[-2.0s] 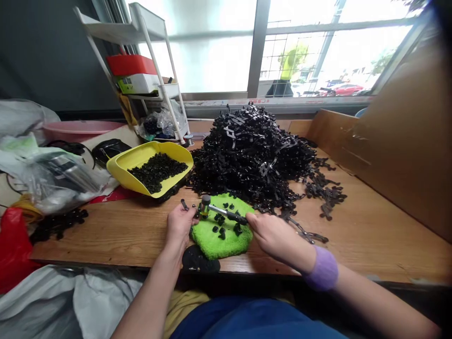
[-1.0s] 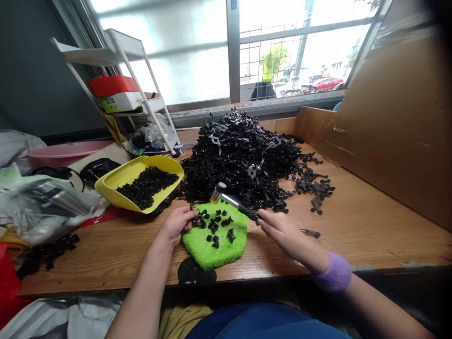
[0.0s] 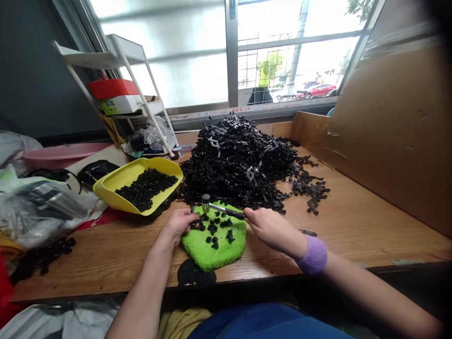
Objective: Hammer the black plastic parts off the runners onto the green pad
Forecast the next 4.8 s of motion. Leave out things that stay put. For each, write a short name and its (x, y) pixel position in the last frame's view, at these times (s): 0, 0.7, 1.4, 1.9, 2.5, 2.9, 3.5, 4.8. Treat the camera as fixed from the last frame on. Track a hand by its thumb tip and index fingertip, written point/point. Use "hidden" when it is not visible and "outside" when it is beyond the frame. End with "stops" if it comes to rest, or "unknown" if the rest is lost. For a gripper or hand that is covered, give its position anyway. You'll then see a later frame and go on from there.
small mallet with yellow tip and black handle: (227, 211) (250, 209) (250, 218) (229, 231) (234, 230) (262, 227) (267, 224) (248, 227)
black plastic runner: (197, 220) (192, 230) (198, 249) (198, 245) (197, 247) (184, 226) (198, 214) (194, 215)
left hand: (204, 214)/(200, 217) (193, 227)/(193, 220) (201, 241)/(202, 237) (200, 239)/(203, 237) (200, 240)/(202, 239) (186, 229)/(183, 221) (200, 215)/(196, 214) (201, 217)/(192, 217)
right hand: (248, 217)/(252, 226) (269, 221)/(273, 231) (276, 233)/(269, 236) (261, 238)/(265, 245) (262, 239)/(265, 247) (283, 243)/(272, 247) (281, 243)/(276, 251) (269, 241)/(260, 239)

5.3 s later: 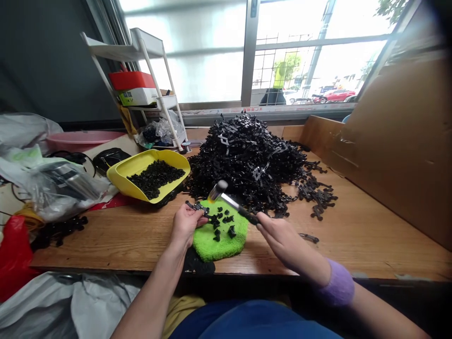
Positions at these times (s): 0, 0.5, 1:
small mallet with yellow tip and black handle: (239, 208) (244, 218) hidden
black plastic runner: (197, 207) (192, 209) (167, 235)
left hand: (207, 211)/(196, 211) (197, 212)/(190, 209) (165, 237)/(163, 224)
right hand: (257, 227)/(259, 234) (265, 235)/(258, 235) unknown

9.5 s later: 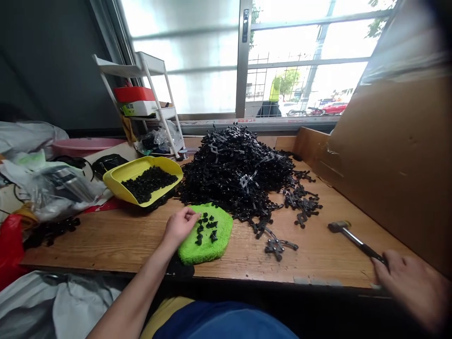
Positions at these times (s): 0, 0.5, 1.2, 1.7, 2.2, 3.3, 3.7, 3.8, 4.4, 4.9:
small mallet with yellow tip and black handle: hidden hidden (316, 235) (318, 234) (320, 234) (326, 239) (331, 240) (332, 237) (336, 238) (332, 239)
black plastic runner: (278, 246) (278, 246) (278, 246) (278, 246) (278, 246) (278, 246) (278, 246) (278, 246) (279, 244) (234, 221)
left hand: (198, 215)/(194, 217) (195, 220)/(195, 219) (199, 225)/(199, 226) (197, 221)/(198, 222) (199, 214)/(198, 215) (215, 242)/(219, 235) (205, 244)/(207, 238) (206, 243)/(210, 238) (281, 250)/(288, 233) (245, 212)/(241, 212)

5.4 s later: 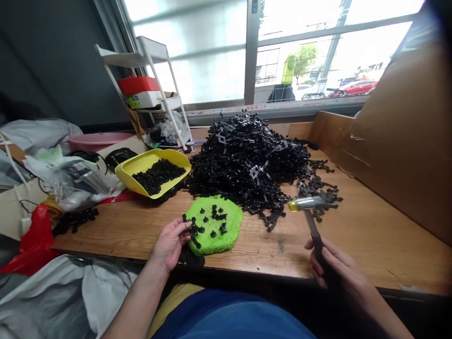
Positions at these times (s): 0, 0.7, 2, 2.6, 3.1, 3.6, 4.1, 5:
small mallet with yellow tip and black handle: (316, 237) (240, 224) (222, 223) (255, 231) (250, 231) (241, 215) (234, 229) (253, 225)
black plastic runner: (191, 231) (196, 227) (193, 228) (203, 242) (205, 241) (206, 242) (206, 243) (194, 210)
left hand: (193, 224)/(191, 221) (193, 219)/(188, 221) (194, 219)/(186, 221) (205, 229)/(201, 228) (210, 229)/(206, 229) (212, 230)/(206, 231) (212, 231)/(207, 232) (188, 208)/(185, 209)
right hand: (320, 247)/(309, 248) (251, 234)/(252, 244) (238, 229)/(243, 236) (268, 242)/(268, 253) (262, 239)/(265, 250) (254, 230)/(256, 236) (251, 233)/(253, 237) (267, 234)/(255, 231)

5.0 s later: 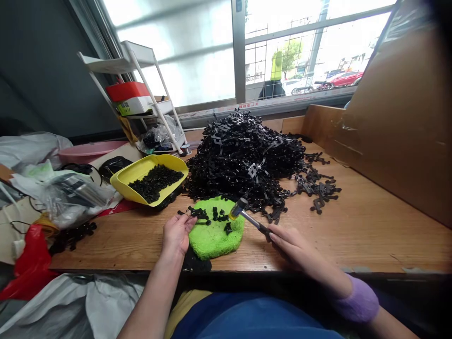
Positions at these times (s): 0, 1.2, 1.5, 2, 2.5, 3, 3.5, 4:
small mallet with yellow tip and black handle: (257, 225) (243, 214) (233, 208) (220, 196) (233, 198) (243, 212) (234, 209) (229, 211)
black plastic runner: (196, 215) (190, 207) (191, 207) (190, 207) (185, 218) (197, 234) stops
left hand: (190, 213)/(187, 215) (186, 208)/(182, 208) (188, 207)/(182, 210) (188, 207)/(181, 211) (187, 210)/(185, 209) (201, 224)/(203, 223) stops
right hand: (271, 233)/(259, 231) (255, 221)/(258, 233) (242, 213)/(251, 223) (231, 208)/(235, 216) (243, 206)/(248, 218) (253, 218)/(259, 228) (247, 217)/(256, 227) (241, 218)/(251, 228)

